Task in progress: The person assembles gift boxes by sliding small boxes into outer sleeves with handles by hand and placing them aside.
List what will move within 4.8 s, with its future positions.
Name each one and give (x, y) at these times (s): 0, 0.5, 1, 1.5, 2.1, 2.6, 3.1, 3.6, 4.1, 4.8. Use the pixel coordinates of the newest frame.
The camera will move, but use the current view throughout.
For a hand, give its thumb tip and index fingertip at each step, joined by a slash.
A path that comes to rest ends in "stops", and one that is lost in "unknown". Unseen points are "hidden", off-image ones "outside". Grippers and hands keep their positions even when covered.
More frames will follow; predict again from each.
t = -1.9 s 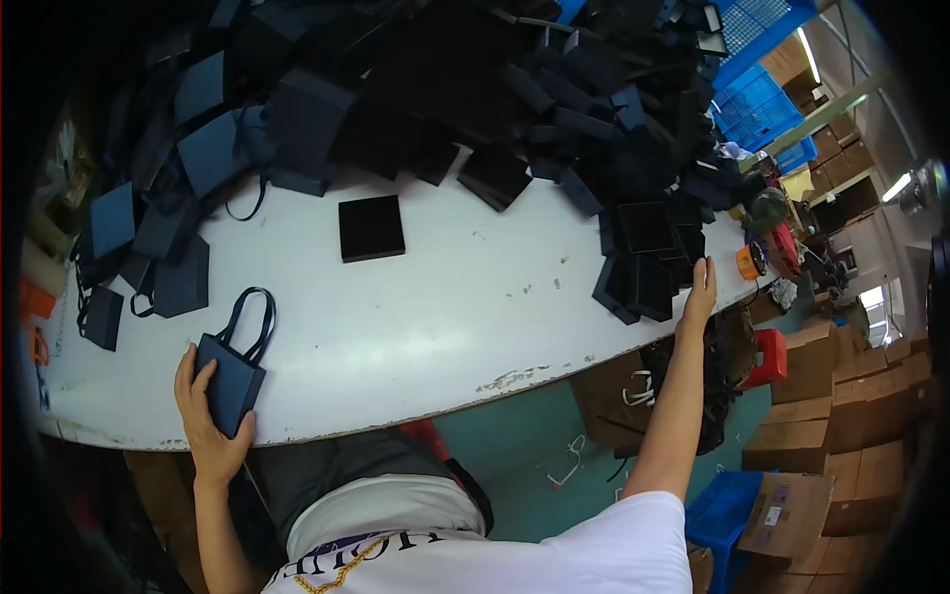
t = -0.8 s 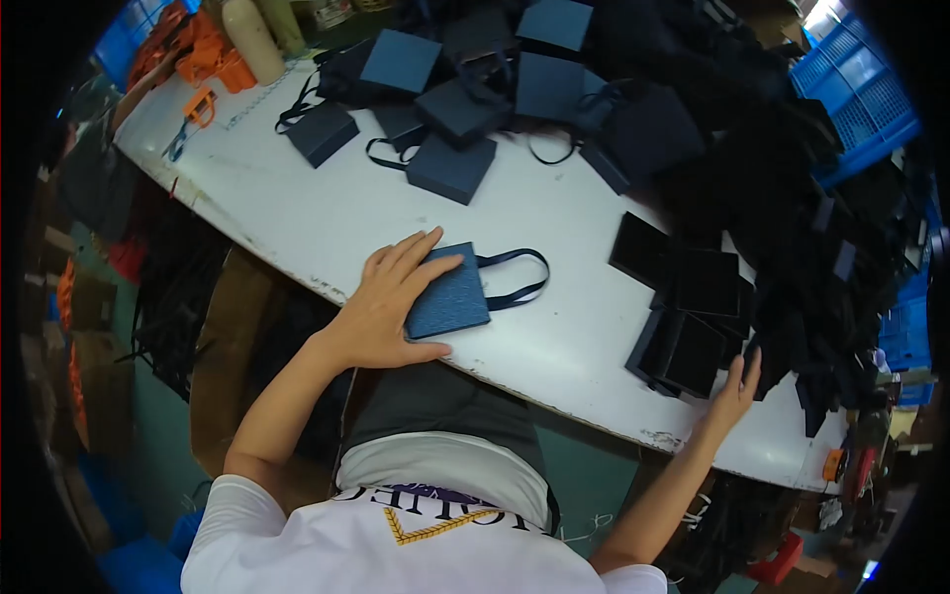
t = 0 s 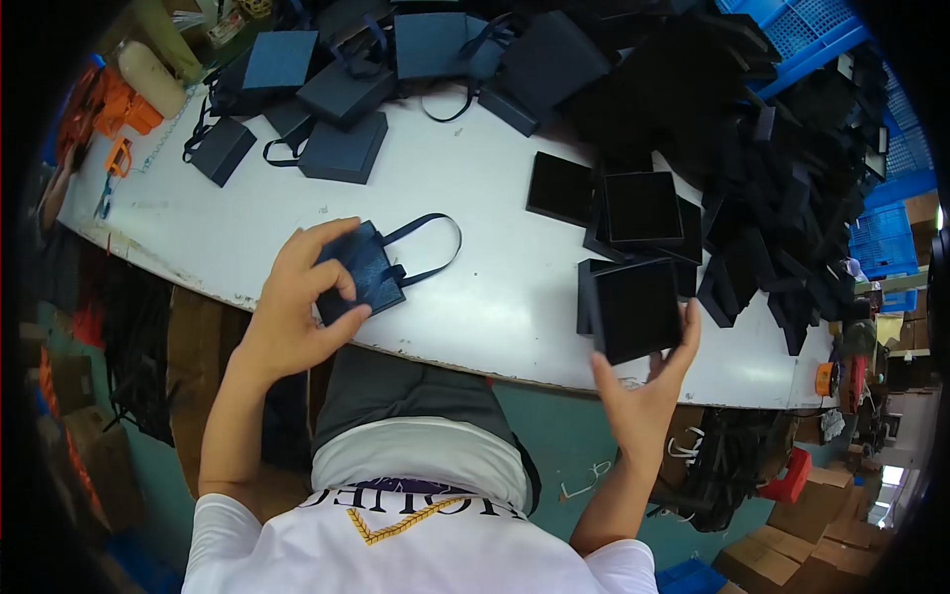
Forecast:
blue box sleeve with ribbon handles: (358, 273) (334, 273) (320, 276) (337, 284) (332, 281) (345, 288) hidden hidden hidden hidden
small black inner box: (634, 310) (464, 293) (488, 292) (406, 200) (408, 246) hidden hidden hidden hidden hidden
blue box sleeve with ribbon handles: (343, 148) (343, 148) (343, 148) (343, 148) (343, 148) (343, 148) (342, 148) (393, 240) (381, 250) (356, 256)
left hand: (358, 315)/(338, 301) (334, 324)/(298, 312) (329, 324)/(285, 316) (354, 330)/(313, 336) (345, 327)/(308, 324) (368, 334)/(335, 316) (238, 369)/(179, 325) (382, 324)/(307, 200) (383, 302)/(300, 178) (344, 305)/(339, 185)
right hand: (596, 358)/(690, 301) (480, 360)/(512, 284) (505, 244)/(510, 244) (436, 172)/(452, 151) (423, 210)/(429, 195) (340, 255)/(370, 215) (345, 185)/(376, 92) (382, 317)/(446, 196) (405, 317)/(406, 262) (483, 277)/(493, 249)

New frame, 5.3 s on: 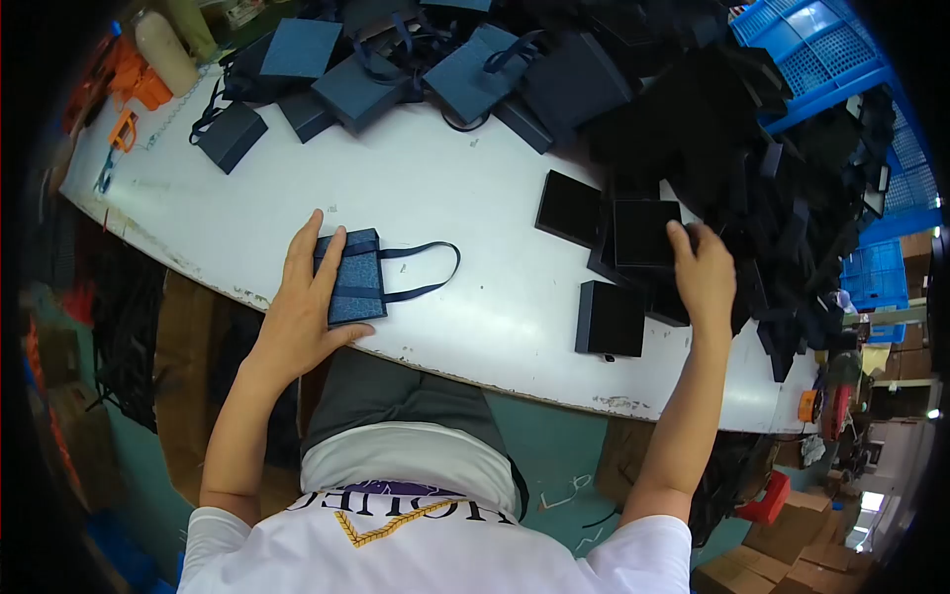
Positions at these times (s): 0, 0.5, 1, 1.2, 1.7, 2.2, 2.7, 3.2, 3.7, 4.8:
blue box sleeve with ribbon handles: (349, 276) (337, 278) (329, 284) (333, 285) (341, 282) (340, 282) (254, 310) hidden hidden hidden
small black inner box: (647, 235) (507, 276) (471, 288) (461, 241) (414, 224) (400, 260) hidden hidden hidden hidden
blue box sleeve with ribbon handles: (361, 91) (361, 91) (361, 91) (361, 91) (361, 91) (361, 91) (361, 91) (377, 200) (419, 306) (392, 304)
small black inner box: (610, 319) (610, 319) (610, 319) (610, 319) (610, 319) (610, 319) (610, 319) (610, 319) (610, 319) (470, 254)
left hand: (356, 329)/(343, 228) (354, 330)/(329, 233) (343, 333)/(316, 241) (357, 331)/(317, 243) (367, 327)/(321, 241) (363, 330)/(328, 238) (288, 344)/(228, 272) (303, 285)/(249, 215) (422, 259)/(406, 247) (386, 360)/(354, 345)
right hand: (675, 225)/(693, 233) (541, 273)/(565, 230) (482, 251)/(484, 232) (497, 221)/(491, 215) (444, 226)/(457, 197) (421, 249)/(425, 215) (338, 198)/(367, 150) (388, 256)/(442, 148) (421, 354)/(479, 267) (479, 294)/(503, 206)

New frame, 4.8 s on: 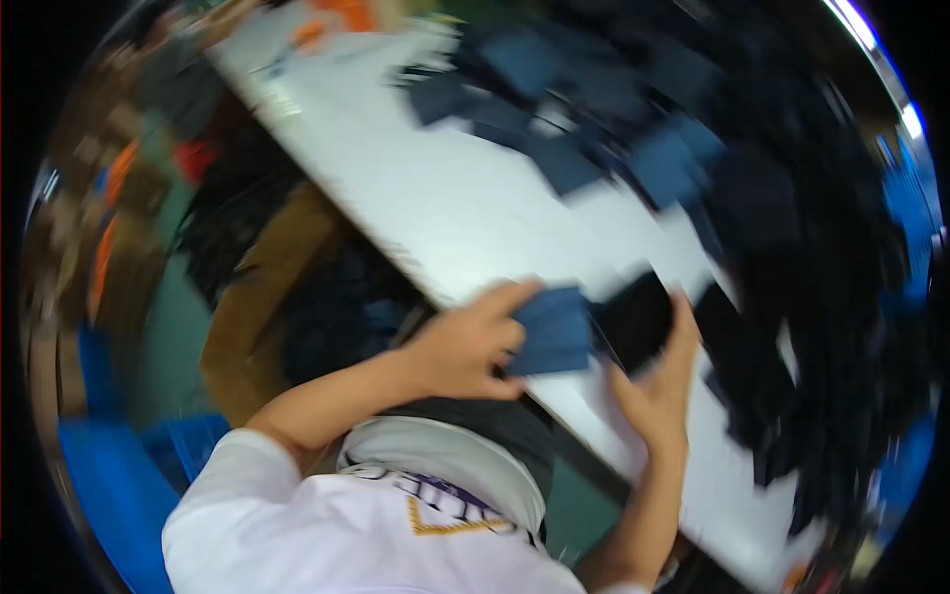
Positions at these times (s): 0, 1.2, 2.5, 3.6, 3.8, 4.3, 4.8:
blue box sleeve with ribbon handles: (546, 331) (417, 346) hidden hidden hidden hidden hidden
blue box sleeve with ribbon handles: (566, 162) (566, 162) hidden (610, 341) (616, 340) (612, 321) (622, 315)
left hand: (515, 377)/(498, 352) (421, 390)/(397, 339) unknown
right hand: (622, 357)/(678, 293) (499, 362)/(552, 277) unknown

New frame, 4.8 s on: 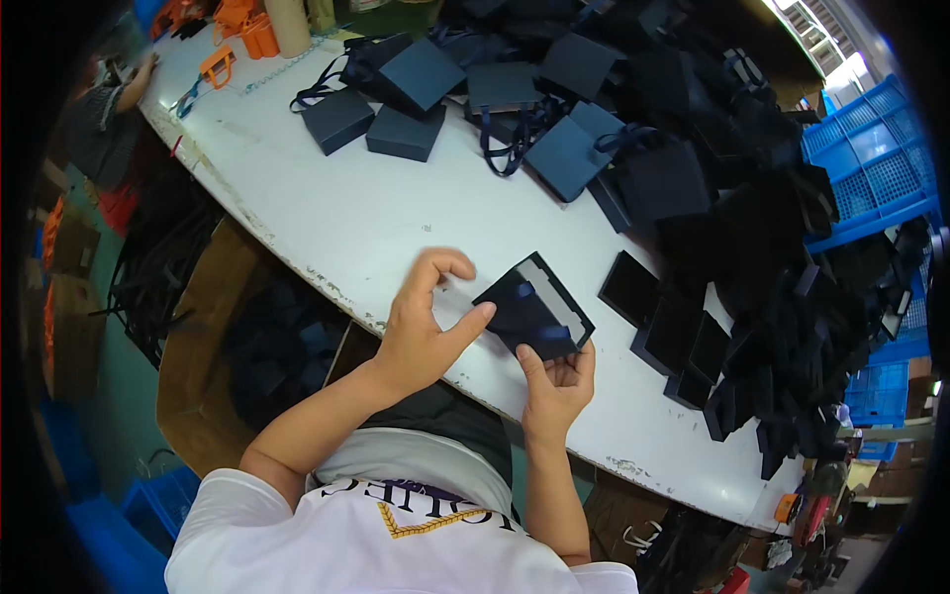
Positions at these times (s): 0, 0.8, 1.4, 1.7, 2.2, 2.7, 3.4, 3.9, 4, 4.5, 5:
blue box sleeve with ribbon handles: (534, 307) (512, 314) (517, 338) (532, 345) (545, 352) (694, 505) (717, 496) (719, 497) (719, 494) (697, 490) (726, 495)
left hand: (478, 316)/(468, 278) (525, 345)/(507, 254) (527, 372)/(542, 293) (527, 382)/(547, 307) (549, 380)/(591, 321) (672, 538)/(735, 492) (706, 527)/(752, 480) (704, 527)/(751, 479) (704, 526)/(750, 476) (681, 518)/(723, 501) (692, 524)/(741, 494)
right hand: (517, 350)/(563, 318) (503, 358)/(540, 320) (620, 420)/(642, 407) (622, 420)/(639, 409) (621, 439)/(624, 437) (645, 527)/(663, 528) (645, 545)/(653, 544) (646, 535)/(654, 532) (647, 532)/(655, 530) (692, 531)/(696, 523) (736, 524)/(743, 514)

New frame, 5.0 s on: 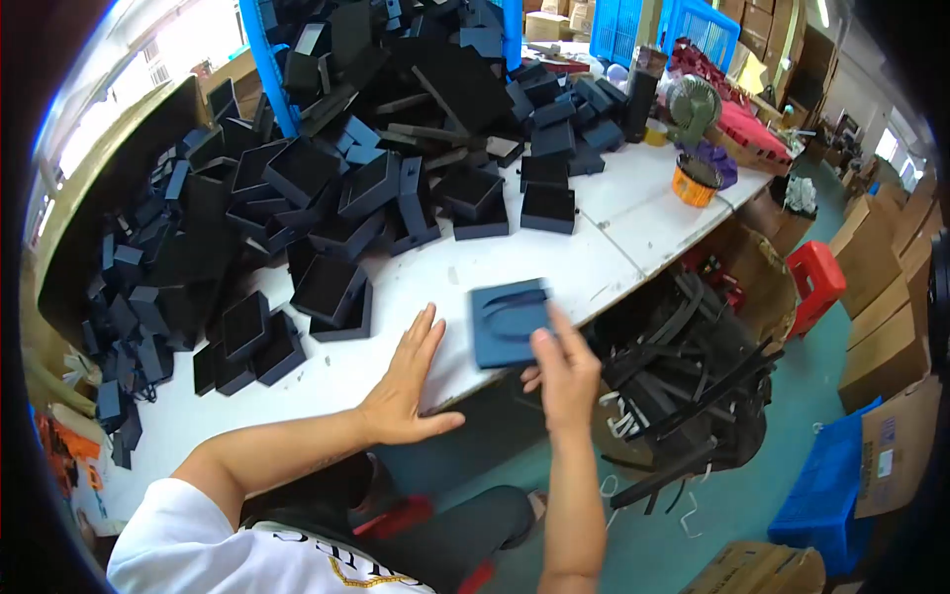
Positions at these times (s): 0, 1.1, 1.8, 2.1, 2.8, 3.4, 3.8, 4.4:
blue box sleeve with ribbon handles: (511, 324) (612, 187) stops
left hand: (460, 421)/(444, 325) (481, 360)/(458, 275) (479, 361)/(457, 286) (479, 365)/(456, 290) (475, 365)/(447, 285) (473, 364)/(450, 281) (470, 364)/(450, 274) (463, 369)/(453, 268)
right hand: (540, 334)/(550, 306) (614, 224)/(628, 206) (604, 209)/(616, 209) (608, 210)/(617, 213) (607, 218)/(627, 208) (436, 475)/(437, 473) (392, 524)/(394, 526) (453, 573)/(442, 580)

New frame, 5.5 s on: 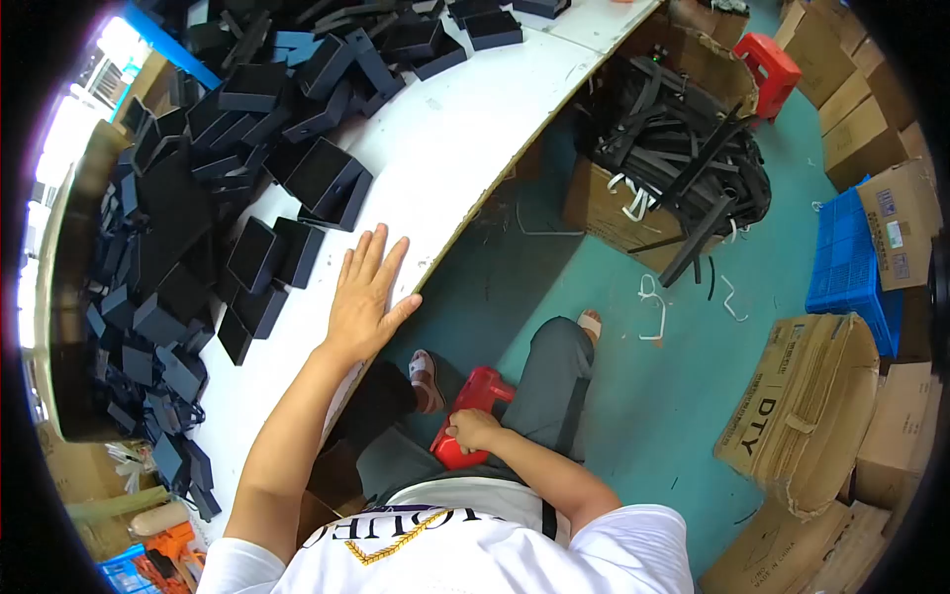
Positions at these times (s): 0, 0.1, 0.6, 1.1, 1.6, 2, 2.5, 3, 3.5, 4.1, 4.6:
small black inner box: (494, 30) (494, 30) (494, 30) (492, 31) (512, 47) (565, 334) (570, 318) (560, 315) (572, 313) (562, 307) (542, 307)
left hand: (418, 297)/(402, 237) (419, 299)/(403, 239) (423, 302)/(403, 242) (419, 302)/(403, 243) (421, 305)/(402, 242) (416, 293)/(405, 236) (440, 284)/(424, 232) (771, 465)/(801, 416) (763, 500)/(786, 461) (761, 492)/(774, 455) (729, 509)/(740, 465)
right hand: (448, 434)/(457, 438) (453, 427)/(460, 430) (528, 93)/(534, 92) (536, 48)/(523, 30) (521, 71)/(523, 62) (567, 352)/(570, 346) (569, 337)/(570, 334) (567, 331)/(567, 330) (576, 331)/(578, 330) (565, 329)/(566, 326) (546, 324)/(547, 321)

